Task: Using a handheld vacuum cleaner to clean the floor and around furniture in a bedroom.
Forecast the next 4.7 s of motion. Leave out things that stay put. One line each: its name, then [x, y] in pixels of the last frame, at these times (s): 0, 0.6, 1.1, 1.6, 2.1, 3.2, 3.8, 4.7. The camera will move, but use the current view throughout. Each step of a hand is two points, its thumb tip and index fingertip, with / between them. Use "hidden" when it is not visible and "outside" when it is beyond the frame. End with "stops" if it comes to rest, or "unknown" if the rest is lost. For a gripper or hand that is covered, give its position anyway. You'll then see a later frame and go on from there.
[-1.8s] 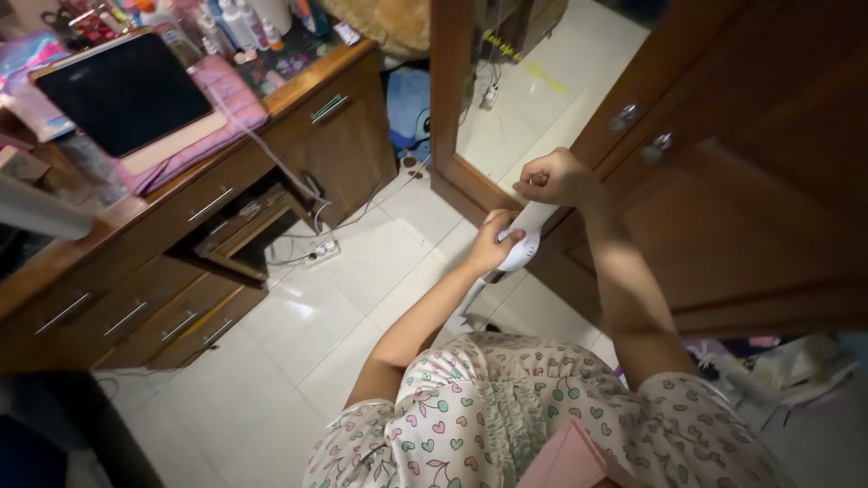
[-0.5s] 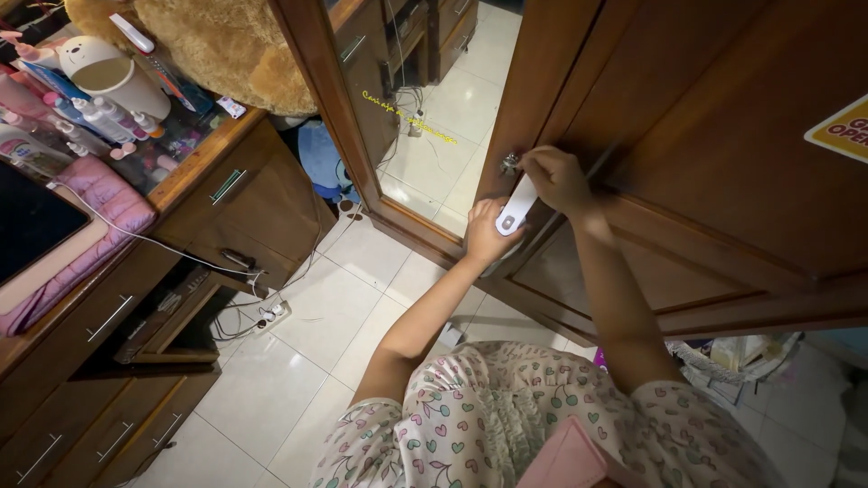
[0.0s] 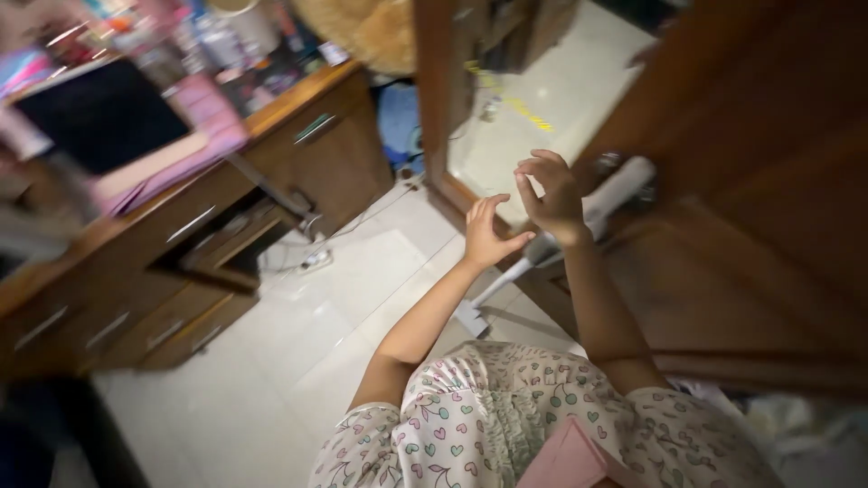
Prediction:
white stick vacuum cleaner: [570, 233] [570, 233] [553, 238] [533, 247] [429, 156] [371, 57] [383, 84] [391, 145]
left hand: [531, 236]/[506, 198] [425, 248]/[398, 224] [460, 247]/[451, 232] [531, 280]/[523, 228] [451, 180]/[414, 149] [391, 77]/[350, 54] [395, 130]/[343, 110] [308, 277]/[283, 279]
right hand: [521, 173]/[522, 169] [438, 193]/[441, 185] [527, 242]/[567, 252] [512, 226]/[556, 212] [423, 180]/[442, 145] [373, 103]/[401, 70] [370, 138]/[409, 113] [318, 264]/[315, 239]

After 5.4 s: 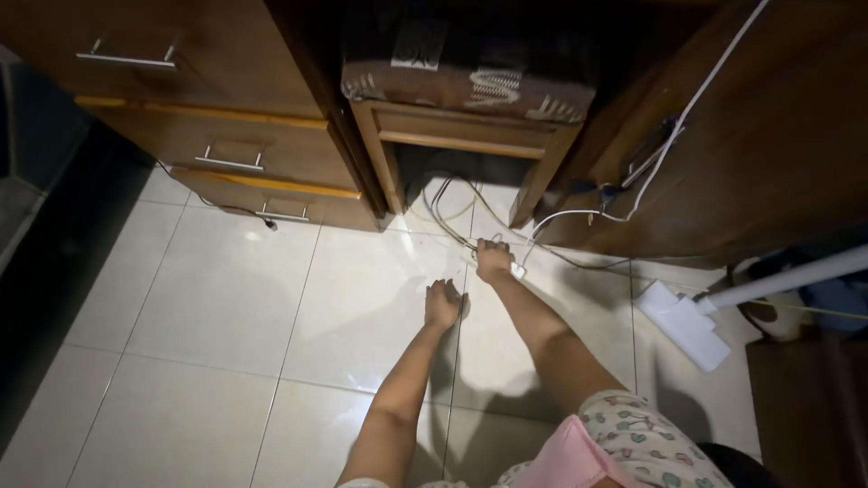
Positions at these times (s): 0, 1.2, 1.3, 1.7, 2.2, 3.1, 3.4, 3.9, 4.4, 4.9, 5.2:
white power strip with plugs: [505, 266] [662, 385] stops
coiled bundle of power cables: [452, 210] [500, 299] [504, 303] [519, 326] [617, 362] [541, 320] [484, 318] stops
left hand: [458, 292]/[445, 273] [473, 306]/[465, 306] [474, 294]/[475, 300] [486, 257]/[510, 269] [460, 302]/[461, 299] [451, 292]/[435, 271] [466, 300]/[447, 270] [443, 302]/[436, 273] [439, 279]/[417, 259] [438, 276]/[439, 271] [440, 306]/[447, 304]
right hand: [482, 264]/[482, 244] [464, 334]/[465, 319] [475, 326]/[476, 316] [499, 353]/[500, 366] [664, 338]/[659, 342] [482, 284]/[490, 278] [443, 207]/[466, 186] [410, 185]/[416, 173] [417, 218]/[429, 208] [415, 237]/[424, 227] [411, 217]/[423, 211]

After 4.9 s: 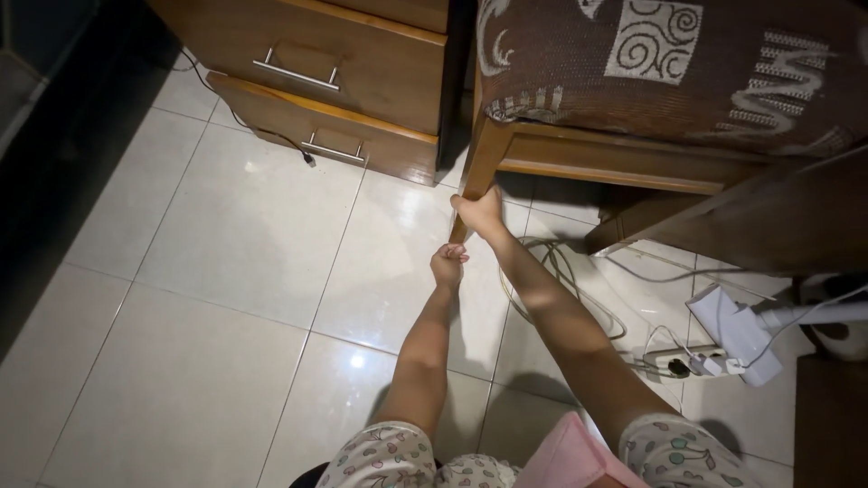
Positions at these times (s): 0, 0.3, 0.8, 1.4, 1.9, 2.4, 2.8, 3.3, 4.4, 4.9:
coiled bundle of power cables: [553, 278] [553, 278] [553, 278] [553, 278] [553, 278] [561, 305] [615, 329] [678, 331] [527, 287] [502, 278]
left hand: [463, 242]/[464, 237] [460, 272]/[467, 270] [488, 274]/[480, 250] [496, 245]/[478, 213] [484, 285]/[474, 257] [473, 291]/[463, 267] [509, 291]/[500, 265] [572, 311]/[573, 282] [512, 290]/[510, 280] [686, 262]/[720, 237]
right hand: [455, 195]/[466, 187] [452, 174]/[465, 169] [461, 136]/[478, 116] [474, 135]/[485, 126] [488, 225]/[501, 194] [492, 308]/[500, 295] [600, 325]/[614, 316] [697, 348]/[700, 349] [518, 274]/[517, 285] outside

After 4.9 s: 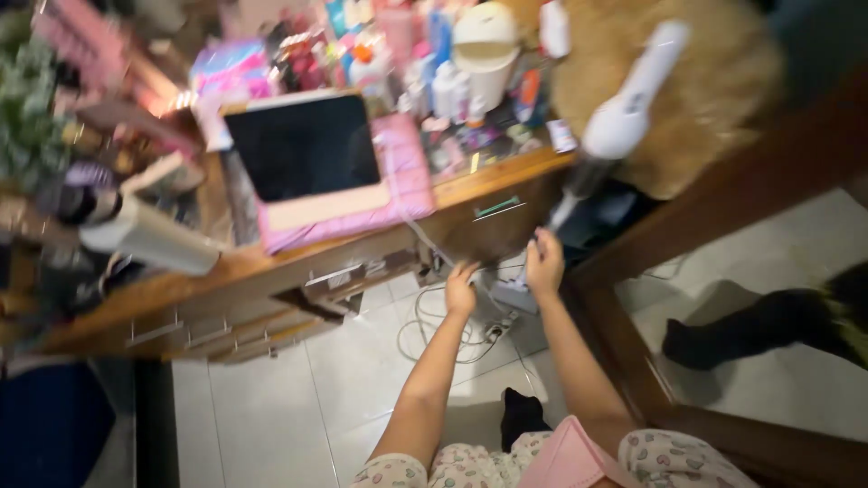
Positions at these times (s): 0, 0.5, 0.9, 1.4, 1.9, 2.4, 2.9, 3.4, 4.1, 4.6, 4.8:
white stick vacuum cleaner: [610, 136] [583, 168] [579, 255] [379, 440] outside [406, 426] [489, 331] [494, 384] outside outside outside
left hand: [475, 284]/[479, 262] [579, 243]/[562, 203] [565, 302]/[532, 237] [438, 440]/[399, 379] outside/[365, 455] [483, 398]/[461, 363] [534, 353]/[515, 286] [559, 393]/[540, 335] [416, 472]/[344, 471] outside outside
right hand: [531, 241]/[540, 228] [592, 119]/[608, 110] [587, 224]/[590, 210] outside/[353, 483] outside outside [495, 380]/[498, 357] [521, 435]/[517, 414] outside outside outside

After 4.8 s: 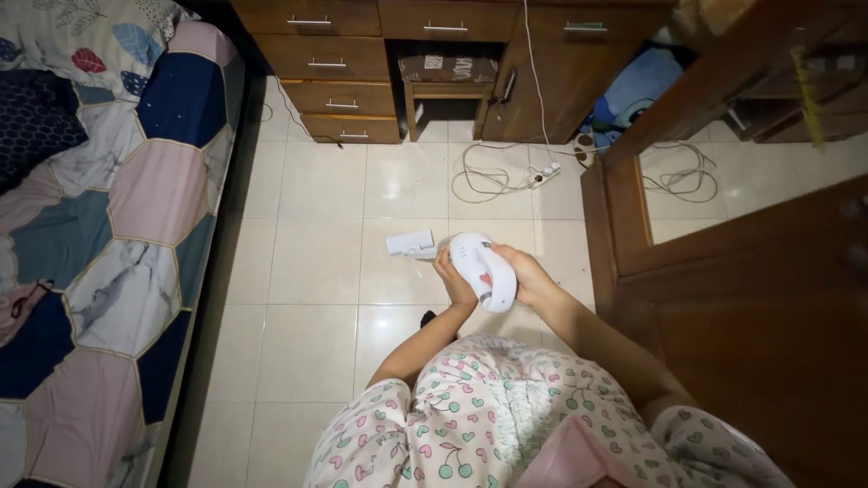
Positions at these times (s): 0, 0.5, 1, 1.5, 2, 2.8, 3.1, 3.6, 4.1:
white stick vacuum cleaner: [473, 260] [469, 301] [414, 268] [397, 249] [415, 247] [445, 213] [452, 190] [468, 193] [468, 199]
left hand: [475, 258]/[446, 243] [468, 305]/[449, 284] [398, 278]/[395, 253] [394, 268]/[380, 231] [406, 250]/[411, 223] [445, 225]/[432, 182] [456, 201]/[441, 166] [471, 210]/[457, 170] [472, 225]/[457, 177]
right hand: [494, 245]/[489, 248] [482, 299]/[474, 319] [420, 271]/[411, 288] [410, 249]/[395, 265] [427, 253]/[411, 259] [459, 212]/[441, 227] [456, 189]/[446, 210] [476, 195]/[465, 221] [472, 203]/[471, 220]

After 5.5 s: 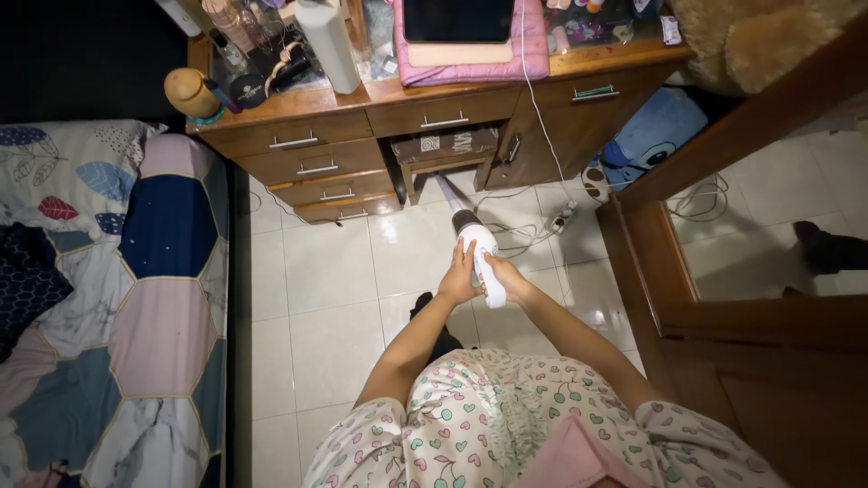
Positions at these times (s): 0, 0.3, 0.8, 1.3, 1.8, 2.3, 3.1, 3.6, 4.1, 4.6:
white stick vacuum cleaner: [476, 244] [472, 232] [464, 241] [462, 246] [449, 221] [453, 222] [456, 230] [455, 233] [467, 244] [480, 255]
left hand: [486, 290]/[473, 237] [485, 288]/[478, 236] [469, 301]/[471, 246] [453, 273]/[457, 231] [442, 239]/[446, 199] [447, 258]/[434, 208] [465, 280]/[455, 227] [462, 280]/[461, 229] [462, 286]/[463, 241] [483, 294]/[472, 240]
right hand: [485, 252]/[477, 266] [481, 241]/[472, 253] [472, 253]/[463, 264] [472, 255]/[451, 269] [460, 226]/[438, 239] [453, 228]/[450, 240] [454, 240]/[458, 249] [457, 242]/[456, 255] [472, 257]/[471, 269] [484, 269]/[491, 276]

